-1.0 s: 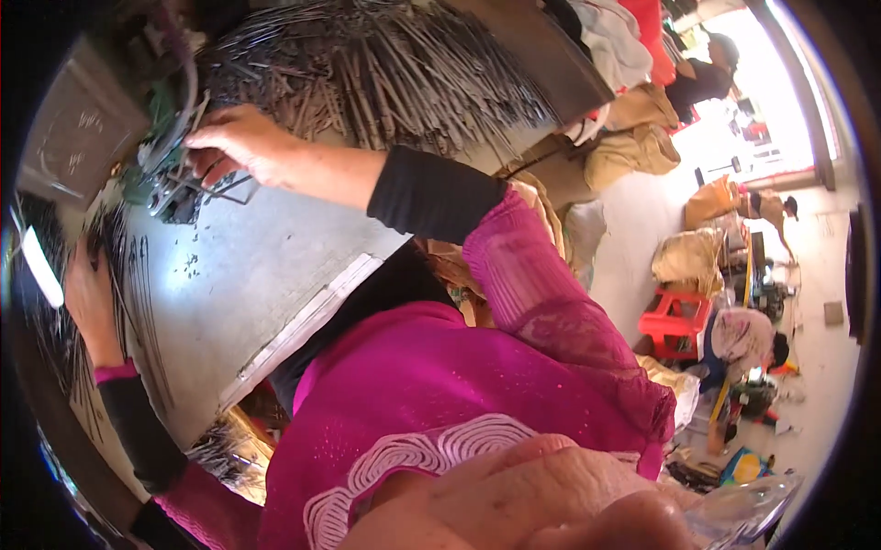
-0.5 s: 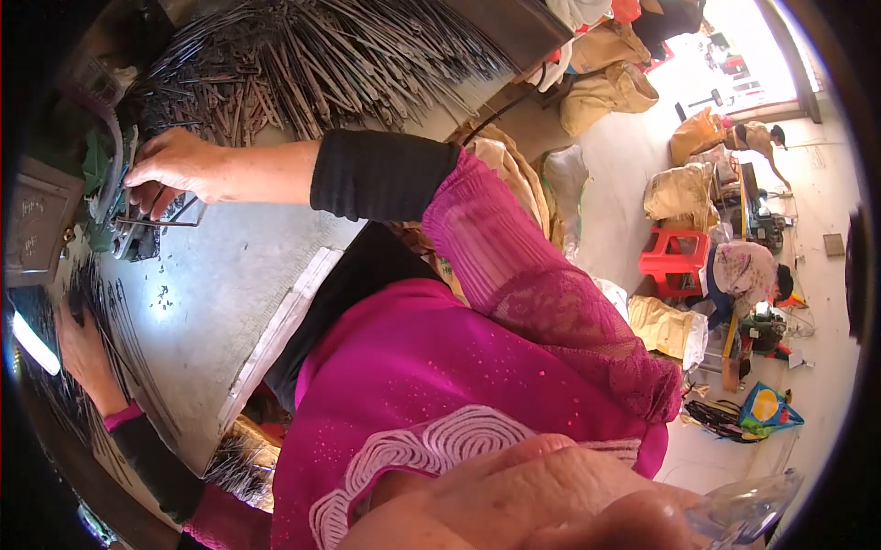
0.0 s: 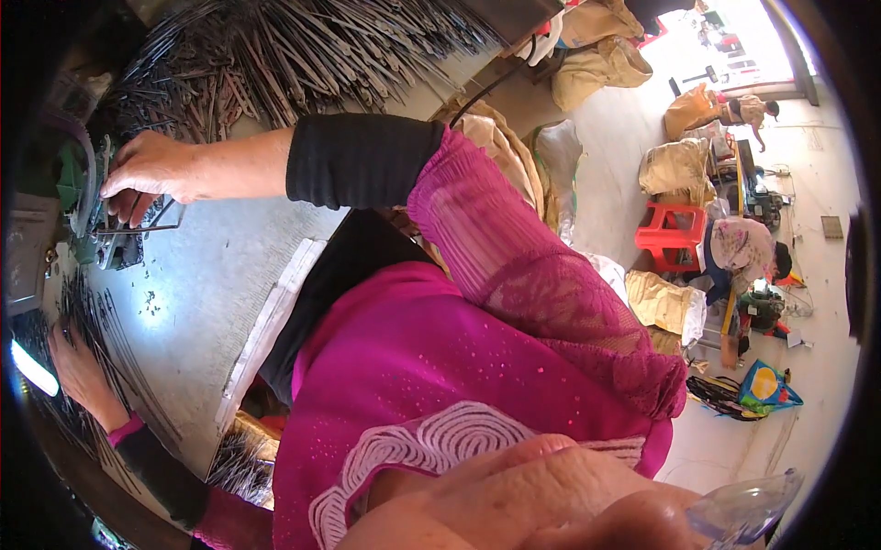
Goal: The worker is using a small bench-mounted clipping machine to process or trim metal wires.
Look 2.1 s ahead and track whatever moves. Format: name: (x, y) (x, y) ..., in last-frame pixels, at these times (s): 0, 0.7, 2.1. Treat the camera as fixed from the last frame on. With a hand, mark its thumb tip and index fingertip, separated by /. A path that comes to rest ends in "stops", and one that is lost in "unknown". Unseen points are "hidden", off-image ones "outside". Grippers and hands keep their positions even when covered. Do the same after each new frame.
hinged dark metal rib: (154, 227) (152, 227) (170, 210)
left hand: (67, 324)/(54, 320) (70, 327)/(58, 320) (102, 282)/(113, 276)
right hand: (106, 194)/(113, 200) (106, 192)/(111, 199) (112, 222)/(119, 225)

